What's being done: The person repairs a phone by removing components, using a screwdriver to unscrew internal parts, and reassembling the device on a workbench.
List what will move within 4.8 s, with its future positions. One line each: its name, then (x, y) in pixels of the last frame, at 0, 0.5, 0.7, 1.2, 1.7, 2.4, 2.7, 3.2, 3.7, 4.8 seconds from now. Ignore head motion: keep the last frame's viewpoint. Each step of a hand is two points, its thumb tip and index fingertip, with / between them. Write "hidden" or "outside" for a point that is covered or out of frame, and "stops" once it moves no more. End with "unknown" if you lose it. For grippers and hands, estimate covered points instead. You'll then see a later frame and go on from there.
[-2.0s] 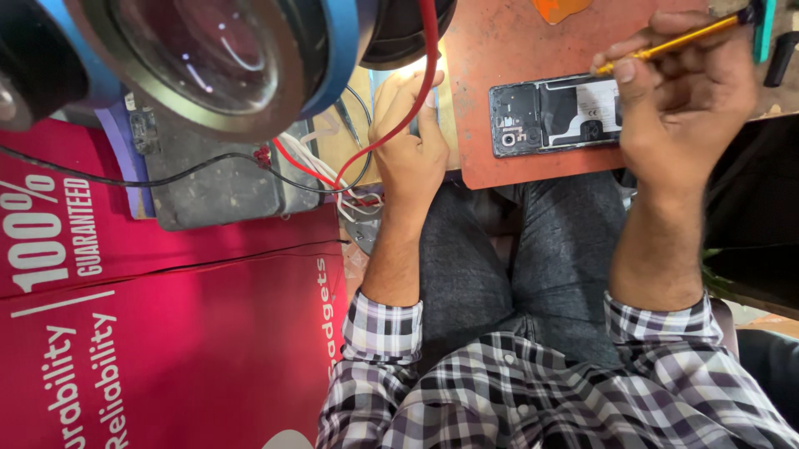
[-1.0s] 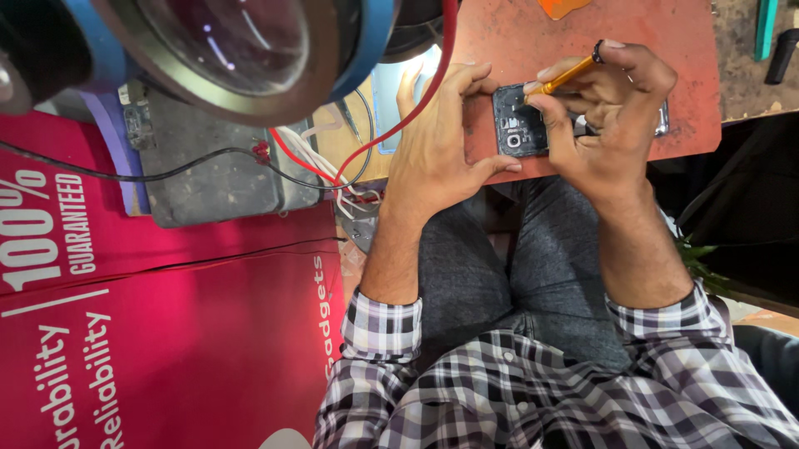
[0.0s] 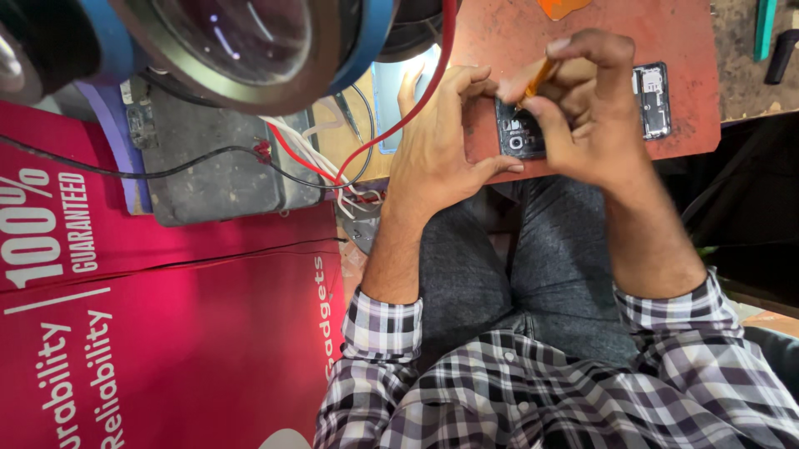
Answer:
orange precision screwdriver: (537, 81) (539, 68) (532, 71) (528, 82) (565, 59) (584, 56) (586, 53) (550, 66) (518, 73) (517, 78)
left hand: (525, 169)/(480, 68) (525, 170)/(477, 70) (525, 169)/(478, 70) (523, 167)/(475, 72) (515, 134)/(498, 93) (453, 97)/(451, 75) (456, 103)/(459, 79) (497, 142)/(492, 89) (520, 164)/(496, 81) (523, 161)/(501, 74)
right hand: (522, 101)/(561, 50) (519, 97)/(563, 29) (510, 106)/(551, 40) (526, 104)/(558, 40) (544, 82)/(608, 20) (555, 83)/(650, 16) (558, 78)/(648, 20) (527, 89)/(591, 38) (504, 92)/(533, 37) (513, 98)/(530, 37)

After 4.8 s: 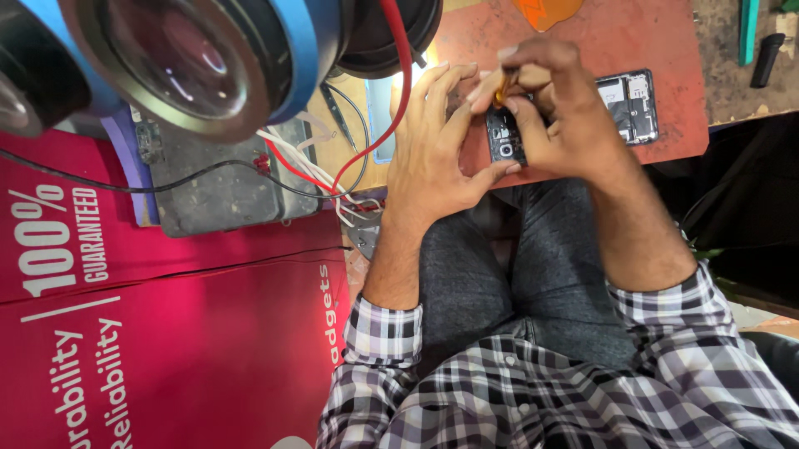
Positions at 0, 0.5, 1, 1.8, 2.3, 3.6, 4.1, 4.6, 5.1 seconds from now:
orange precision screwdriver: (502, 87) (516, 64) (521, 74) (618, 52) (635, 59) (545, 64) (503, 75) (511, 64) (519, 58)
left hand: (513, 166)/(488, 84) (514, 166)/(487, 94) (508, 151)/(485, 96) (454, 107)/(453, 88) (400, 107)/(398, 86) (475, 141)/(474, 76) (492, 142)/(464, 72) (516, 160)/(452, 68) (524, 181)/(457, 70)
right hand: (501, 107)/(511, 50) (497, 93)/(535, 25) (518, 88)/(550, 38) (592, 75)/(676, 22) (605, 78)/(701, 18) (521, 84)/(582, 37) (483, 101)/(526, 46) (502, 83)/(529, 35) (502, 79)/(539, 33)

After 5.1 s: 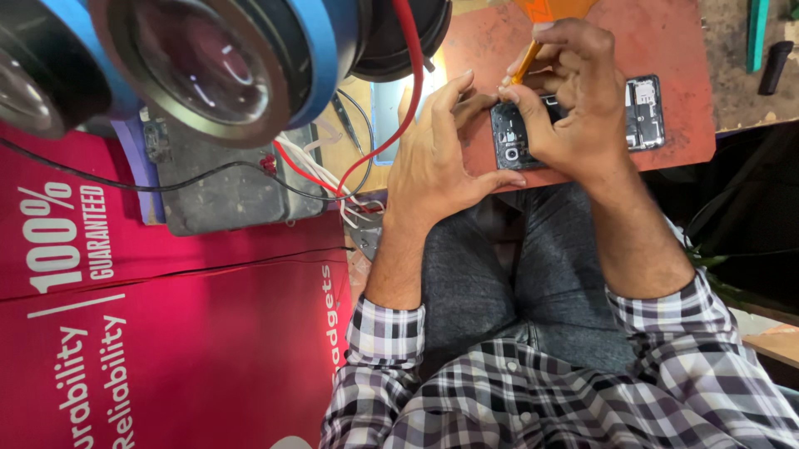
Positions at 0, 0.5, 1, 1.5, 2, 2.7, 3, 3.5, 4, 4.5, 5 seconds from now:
orange precision screwdriver: (526, 62) (511, 79) (519, 67) (508, 82) (512, 66) (510, 108) (485, 173) (455, 176) (422, 183) (418, 181) (412, 167)
left hand: (529, 184)/(464, 74) (528, 181)/(466, 73) (528, 181)/(465, 74) (526, 180)/(467, 75) (529, 179)/(467, 75) (526, 173)/(467, 76) (515, 175)/(473, 84) (477, 127)/(472, 86) (428, 135)/(434, 95) (421, 135)/(431, 95) (406, 133)/(408, 97)
right hand: (509, 83)/(546, 38) (514, 94)/(532, 52) (499, 90)/(540, 37) (504, 99)/(530, 47) (507, 90)/(531, 33) (520, 107)/(508, 54) (504, 120)/(481, 86) (502, 113)/(511, 102) (504, 111)/(528, 92) (509, 107)/(533, 98) (474, 98)/(479, 79)

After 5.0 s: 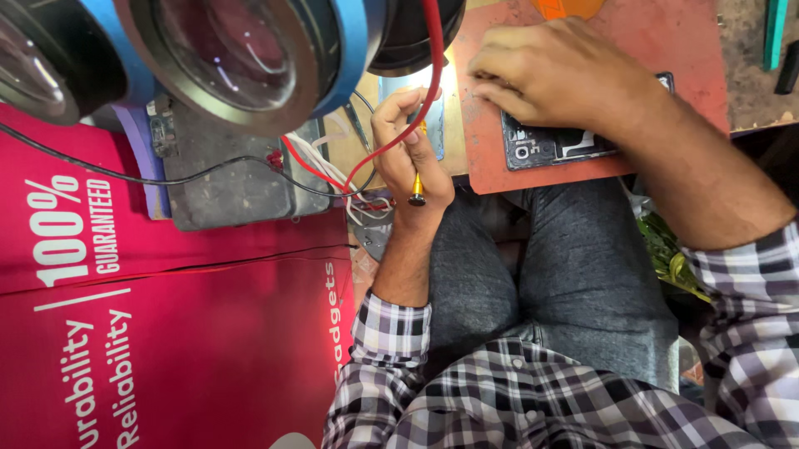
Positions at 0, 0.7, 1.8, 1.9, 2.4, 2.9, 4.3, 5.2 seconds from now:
orange precision screwdriver: (418, 162) (416, 159) (409, 163) (409, 162) (413, 168) (599, 60) (536, 130) (558, 124)
left hand: (413, 128)/(414, 92) (406, 122)/(407, 91) (394, 126)/(397, 97) (394, 126)/(397, 97) (426, 132)/(406, 74) (535, 167)/(473, 53) (524, 168)/(479, 66) (528, 169)/(483, 70)
right hand: (481, 93)/(486, 74) (438, 89)/(451, 81) (440, 85)/(459, 77) (443, 84)/(459, 81) (460, 157)/(422, 121) (580, 80)/(658, 18) (530, 153)/(560, 110) (550, 142)/(577, 100)

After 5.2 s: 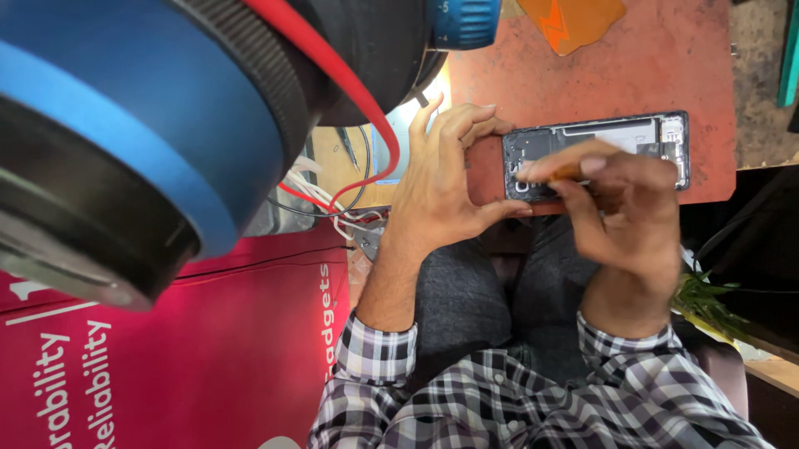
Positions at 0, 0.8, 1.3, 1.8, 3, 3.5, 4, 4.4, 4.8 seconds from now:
orange precision screwdriver: (564, 173) (557, 167) (569, 158) (564, 157) (555, 150) (548, 160) (541, 170) (558, 151) (539, 180)
opened black smartphone: (595, 157) (605, 157) (613, 151) (616, 154) (611, 161) stops
left hand: (528, 209)/(488, 107) (535, 210)/(506, 108) (537, 203)/(514, 103) (538, 208)/(519, 112) (439, 142)/(442, 121) (508, 212)/(491, 120) (523, 212)/(493, 108) stops
right hand: (554, 187)/(588, 155) (541, 186)/(582, 141) (550, 170)/(579, 132) (543, 177)/(585, 126) (538, 171)/(592, 123) (527, 179)/(569, 140) (524, 188)/(571, 153) (524, 174)/(581, 131) (531, 188)/(570, 160)

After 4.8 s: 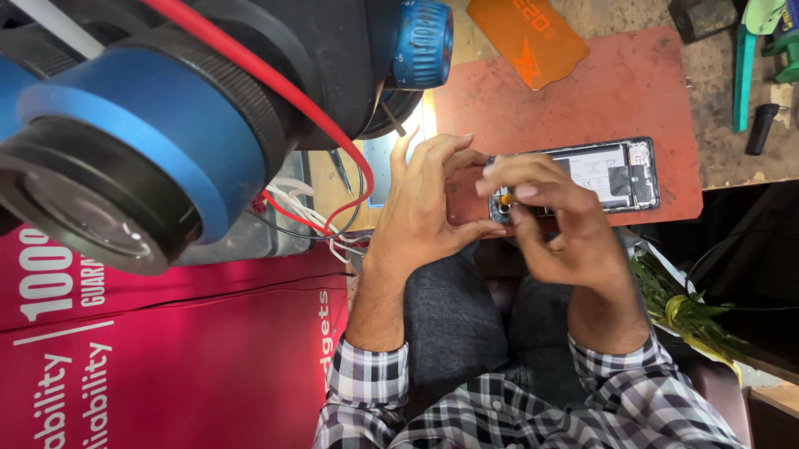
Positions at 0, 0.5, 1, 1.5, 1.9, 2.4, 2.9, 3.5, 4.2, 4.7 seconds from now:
orange precision screwdriver: (508, 198) (518, 181) (534, 172) (601, 148) (605, 149) (599, 154) (537, 183) (505, 213) (507, 201) (496, 207)
left hand: (502, 231)/(465, 135) (503, 231)/(469, 140) (494, 212)/(488, 190) (496, 200)/(493, 192) (496, 209)/(489, 189) (433, 171)/(424, 166) (422, 175)/(420, 143) (494, 227)/(472, 145) (494, 229)/(466, 143) (499, 228)/(473, 147)
right hand: (505, 207)/(530, 179) (506, 196)/(542, 157) (527, 188)/(568, 144) (581, 164)/(651, 124) (582, 167)/(658, 124) (577, 172)/(655, 124) (523, 202)/(575, 154) (503, 228)/(518, 195) (487, 215)/(509, 183) (491, 216)/(502, 181)

